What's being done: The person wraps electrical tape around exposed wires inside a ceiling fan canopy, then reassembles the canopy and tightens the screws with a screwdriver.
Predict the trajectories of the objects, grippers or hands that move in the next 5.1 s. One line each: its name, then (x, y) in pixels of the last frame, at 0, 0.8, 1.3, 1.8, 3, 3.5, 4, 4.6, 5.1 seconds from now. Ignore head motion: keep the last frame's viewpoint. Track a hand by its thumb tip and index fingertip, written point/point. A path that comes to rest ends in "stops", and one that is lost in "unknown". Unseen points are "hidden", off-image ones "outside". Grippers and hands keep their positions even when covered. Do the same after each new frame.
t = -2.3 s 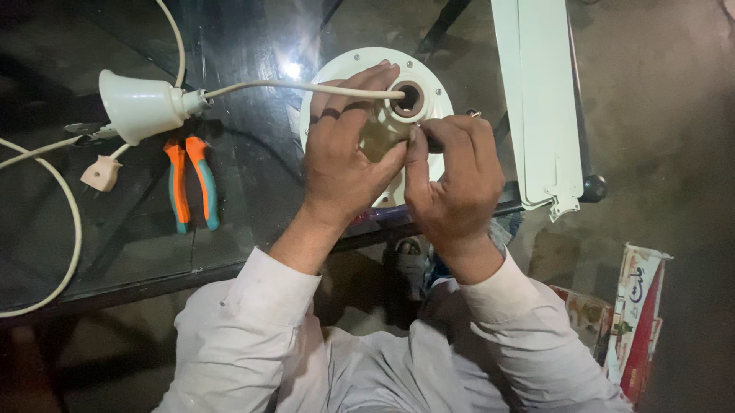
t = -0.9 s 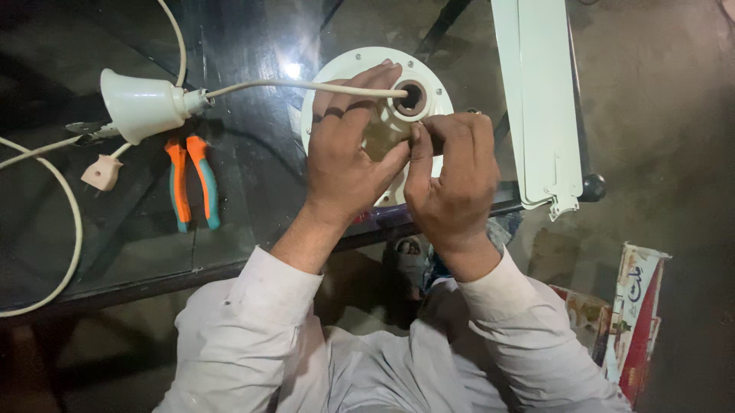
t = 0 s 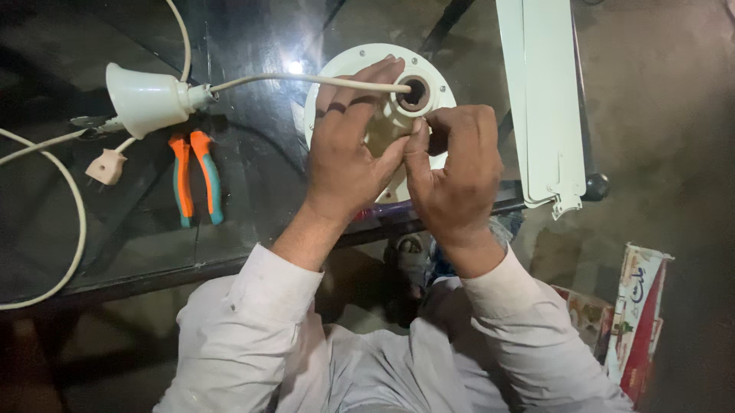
purple and red screwdriver: (372, 212) (371, 215) (372, 228) (415, 168) (437, 165) (440, 180) (459, 177) stops
left hand: (417, 135)/(401, 67) (402, 146)/(372, 64) (392, 141)/(363, 69) (384, 158)/(386, 141) (406, 167)/(429, 135) (411, 180)/(409, 162) (409, 141)/(373, 106) (395, 122)/(381, 53) (397, 123)/(387, 56)
right hand: (418, 122)/(430, 120) (391, 229)/(392, 218) (400, 237)/(397, 221) (422, 188)/(409, 155) (440, 172)/(455, 144) (443, 186)/(452, 164) (450, 186)/(461, 157) (444, 194)/(455, 164) (439, 193)/(451, 160)

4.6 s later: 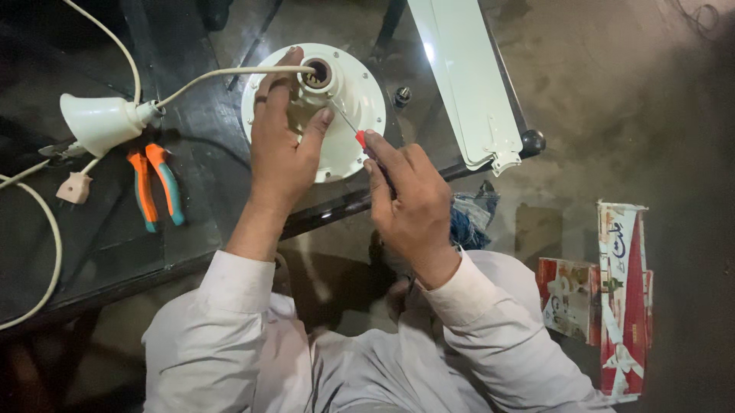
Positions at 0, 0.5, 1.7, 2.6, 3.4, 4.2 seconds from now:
right hand: (371, 163)/(369, 132) (366, 163)/(362, 128) (367, 146)/(372, 131) (377, 170)/(380, 134) (376, 167)/(373, 125) (371, 156)/(384, 135)

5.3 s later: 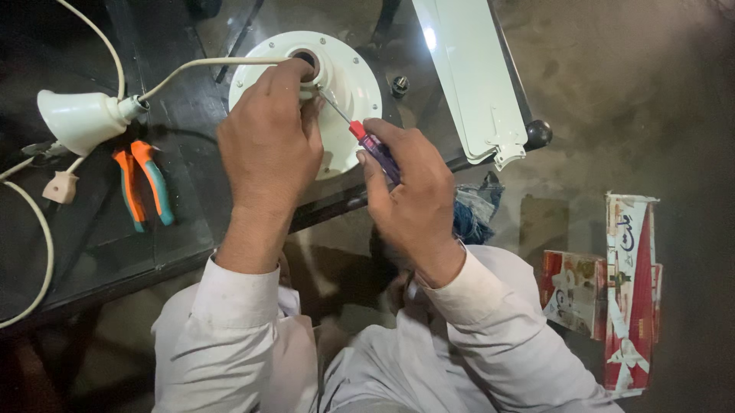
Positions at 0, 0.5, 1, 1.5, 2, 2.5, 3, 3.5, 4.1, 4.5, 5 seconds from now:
right hand: (364, 155)/(370, 127) (363, 153)/(371, 123) (359, 151)/(364, 124) (354, 154)/(378, 127) (361, 143)/(370, 134) (354, 147)/(371, 136) (355, 140)/(364, 136) (352, 148)/(365, 132) stops

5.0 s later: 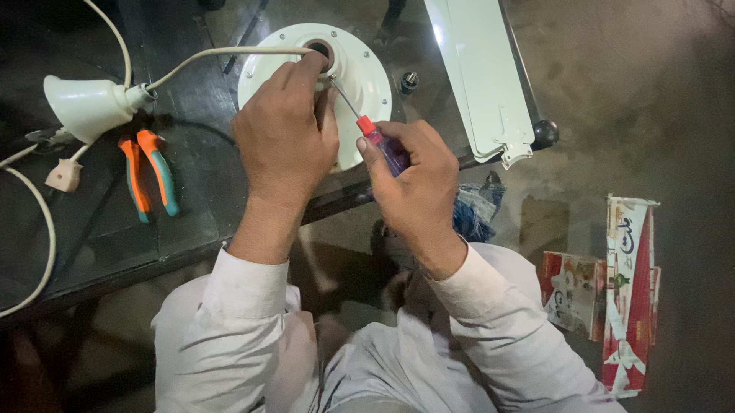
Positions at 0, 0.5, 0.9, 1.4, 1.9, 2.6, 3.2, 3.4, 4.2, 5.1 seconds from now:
purple and red screwdriver: (367, 127) (372, 126) (370, 125) (370, 123) (370, 124) (365, 124) (367, 125) (369, 126) (412, 134) (390, 197)
left hand: (331, 90)/(321, 61) (335, 93)/(324, 62) (330, 92)/(322, 62) (332, 93)/(322, 63) (333, 89)/(323, 61) (332, 91)/(322, 61) (334, 89)/(321, 59) (332, 92)/(322, 61) (335, 163)/(321, 169) (153, 157)/(126, 148)
right hand: (364, 144)/(377, 128) (368, 143)/(386, 118) (366, 142)/(378, 119) (370, 140)/(375, 116) (358, 140)/(377, 106) (362, 133)/(373, 94) (368, 134)/(377, 96) (369, 140)/(384, 97) (401, 136)/(414, 121) (435, 138)/(465, 88)

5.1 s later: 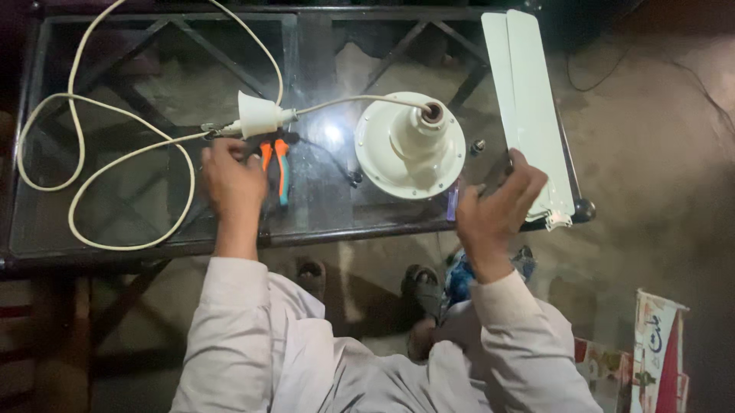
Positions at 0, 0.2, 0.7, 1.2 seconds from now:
white power cord: (350, 99) (350, 99) (353, 99) (374, 107)
left hand: (256, 158)/(239, 147) (270, 138)/(236, 114) (256, 115)/(250, 115) (229, 126)/(238, 125)
right hand: (477, 188)/(507, 155) (411, 203)/(423, 174) (317, 164)/(305, 129) (298, 116)/(287, 96)

